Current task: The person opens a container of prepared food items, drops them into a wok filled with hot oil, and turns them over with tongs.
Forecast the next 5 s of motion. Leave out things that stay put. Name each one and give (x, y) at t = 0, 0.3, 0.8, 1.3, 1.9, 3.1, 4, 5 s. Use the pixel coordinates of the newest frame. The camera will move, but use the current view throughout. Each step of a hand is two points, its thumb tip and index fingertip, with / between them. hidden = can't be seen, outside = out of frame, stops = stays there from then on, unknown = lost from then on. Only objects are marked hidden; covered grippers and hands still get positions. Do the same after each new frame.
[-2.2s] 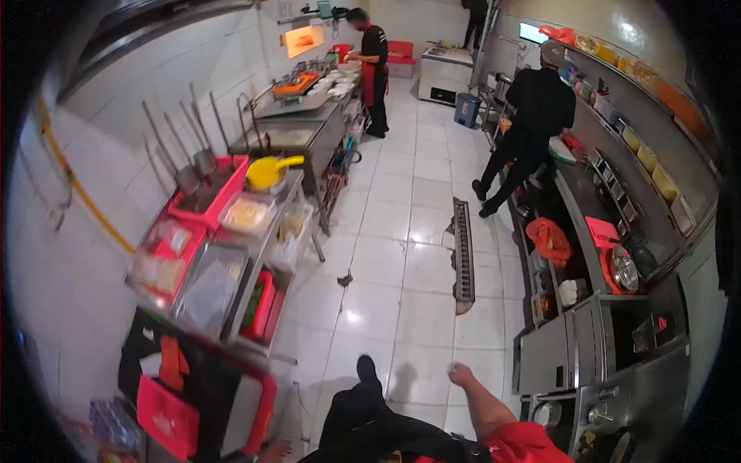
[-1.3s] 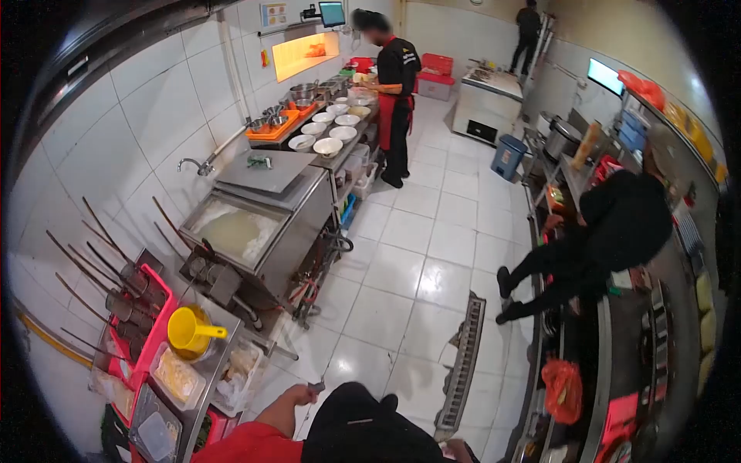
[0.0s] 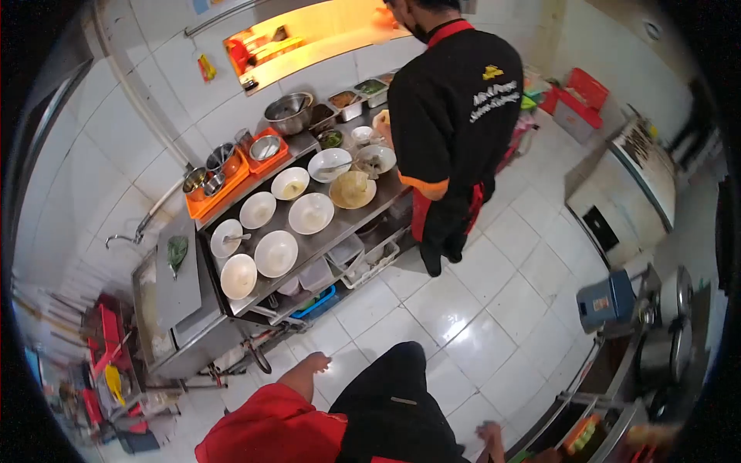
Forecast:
round translucent plastic tub: hidden hidden (489, 163) (476, 176) (492, 172) (525, 243) (527, 221) (557, 350)
round green lid: hidden hidden (477, 190) (477, 190) (477, 190) (477, 190) (499, 209) (516, 334)
left hand: (332, 358)/(329, 364) (360, 338)/(359, 347) (432, 282)/(434, 287) (517, 280)/(517, 285) (550, 287)/(551, 289) (519, 282)/(515, 289) (523, 266)/(513, 269) (531, 370)/(537, 369)
right hand: (485, 415)/(481, 418) (545, 286)/(539, 287) (532, 211)/(528, 213) (480, 192)/(483, 194) (501, 197)/(504, 198) (504, 223)/(505, 225) (511, 217)/(507, 214) (511, 295)/(498, 300)

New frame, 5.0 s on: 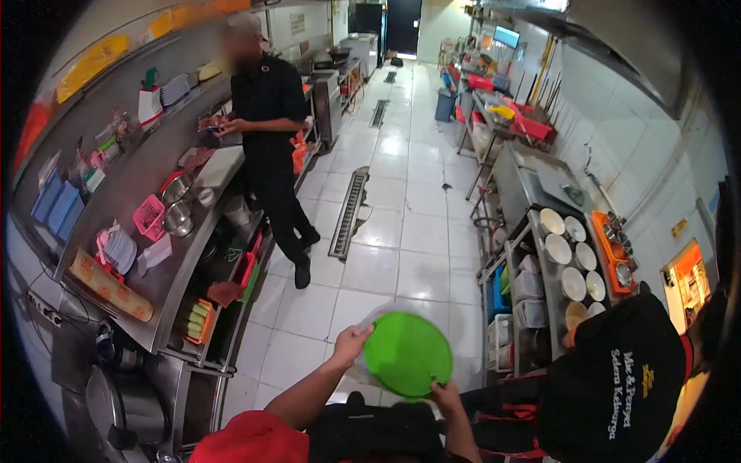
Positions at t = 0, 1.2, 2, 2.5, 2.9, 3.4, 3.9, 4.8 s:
round translucent plastic tub: (380, 345) hidden hidden hidden (427, 59) (418, 50) (399, 50) (375, 52)
round green lid: (408, 353) (419, 94) (427, 58) (420, 50) (425, 46) (419, 39) (411, 41) (374, 41)
left hand: (371, 331)/(360, 339) (402, 117)/(399, 118) (407, 76)/(406, 78) (406, 62)/(405, 64) (414, 57)/(414, 58) (408, 48)/(407, 49) (404, 43)/(403, 45) (370, 44)/(370, 45)
right hand: (432, 383)/(435, 375) (453, 125)/(449, 135) (442, 83)/(441, 88) (434, 67)/(434, 71) (440, 60)/(440, 62) (429, 48)/(430, 51) (423, 46)/(423, 49) (394, 39)/(394, 40)

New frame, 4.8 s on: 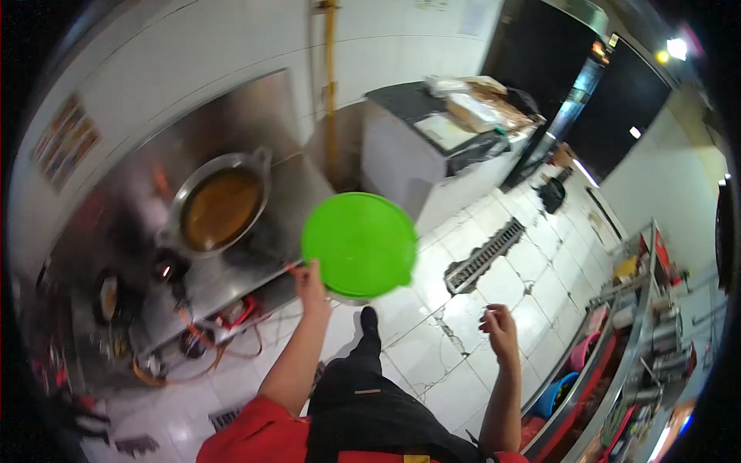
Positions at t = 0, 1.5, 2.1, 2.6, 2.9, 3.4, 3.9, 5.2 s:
round translucent plastic tub: (353, 284) (323, 192) stops
round green lid: (359, 244) (306, 171) stops
clear rectangular container of wontons: (475, 115) (469, 116) (437, 108) (421, 97) (420, 101) stops
clear rectangular lid: (476, 109) (475, 103) (443, 96) (426, 83) (427, 81) (429, 63) (465, 97) hidden
white paper cover sheet: hidden (462, 111) (444, 95) (428, 85) (425, 90) (422, 90) (415, 74) (464, 121)
left hand: (312, 262)/(314, 266) (450, 93)/(446, 91) (420, 96)/(418, 98) (413, 94)/(412, 97) (418, 99)/(414, 97) (418, 104)/(419, 97) (410, 79)/(407, 80) (433, 140)/(421, 128)
right hand: (488, 312)/(487, 309) (495, 119)/(495, 123) (464, 97)/(465, 100) (437, 81)/(435, 75) (435, 92)/(426, 86) (445, 74)/(436, 65) (476, 119)/(468, 107) (421, 98)/(415, 95)

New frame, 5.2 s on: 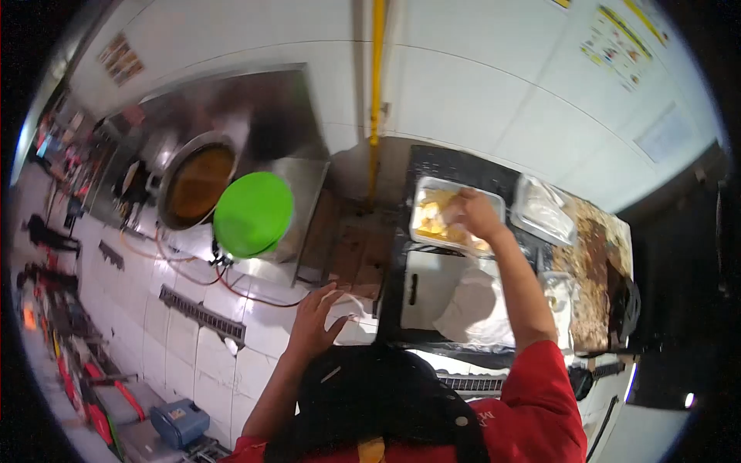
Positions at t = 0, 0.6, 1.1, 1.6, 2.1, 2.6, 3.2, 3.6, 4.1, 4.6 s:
folded yellow wonton: hidden hidden (236, 257) (222, 246) (213, 235) (183, 180) stops
folded yellow wonton: hidden hidden (257, 255) (242, 239) (228, 246) (233, 245) (197, 175) (193, 183) stops
left hand: (346, 320)/(343, 294) (293, 270)/(287, 242) (198, 237)/(203, 236) (182, 227)/(190, 226) (184, 231)/(187, 229) (146, 178)/(144, 174) (209, 354)/(209, 355) (234, 393)/(239, 401) (205, 394)/(210, 402) (121, 322)/(125, 322)
right hand: (458, 217)/(456, 207) (401, 189)/(398, 186) (203, 235)/(196, 220) (186, 216)/(181, 210) (196, 242)/(194, 233) (197, 235)/(195, 229) (164, 182)/(169, 175) (193, 323)/(195, 317) (147, 343)/(151, 339) (126, 309)/(131, 306)

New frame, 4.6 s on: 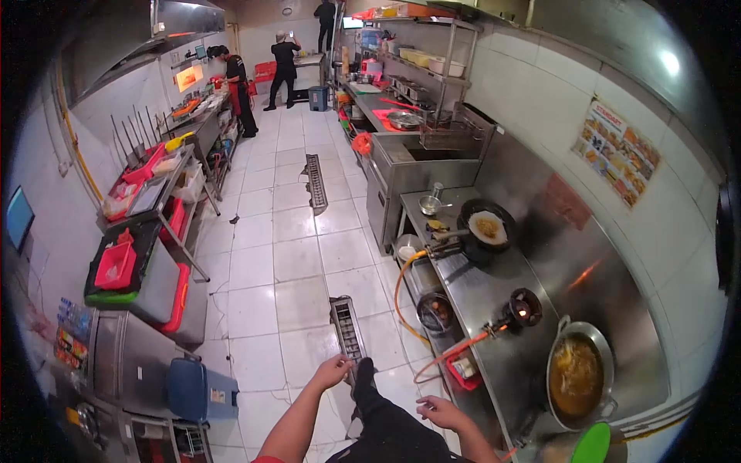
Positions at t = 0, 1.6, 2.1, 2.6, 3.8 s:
metal tongs: hidden hidden hidden (321, 232) (588, 381)

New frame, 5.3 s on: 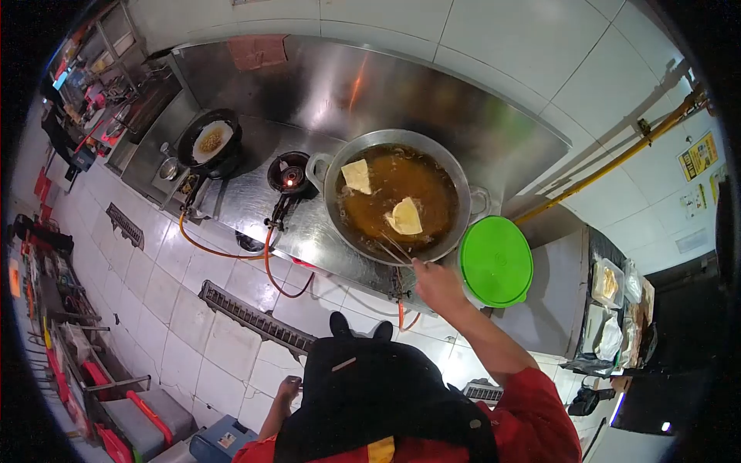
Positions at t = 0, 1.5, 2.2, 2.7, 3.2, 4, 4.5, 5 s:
clear rectangular container of wontons: (608, 284) (608, 284) (609, 281) (568, 250) (509, 259) (507, 270) stops
metal tongs: (401, 253) hidden (510, 287) (441, 334) (409, 334) (403, 326) (422, 276) (452, 260)
left hand: (298, 378)/(298, 377) (582, 318)/(582, 309) (602, 284)/(596, 281) (556, 268)/(549, 272) (491, 283)/(480, 286) (495, 295)/(478, 293) (521, 266)/(526, 261) (526, 254)/(529, 249)
right hand: (426, 281)/(423, 261) (460, 284)/(463, 269) (516, 316)/(512, 292) (470, 345)/(451, 351) (442, 361)/(425, 335) (433, 348)/(423, 325) (439, 320)/(430, 298) (462, 313)/(461, 297)

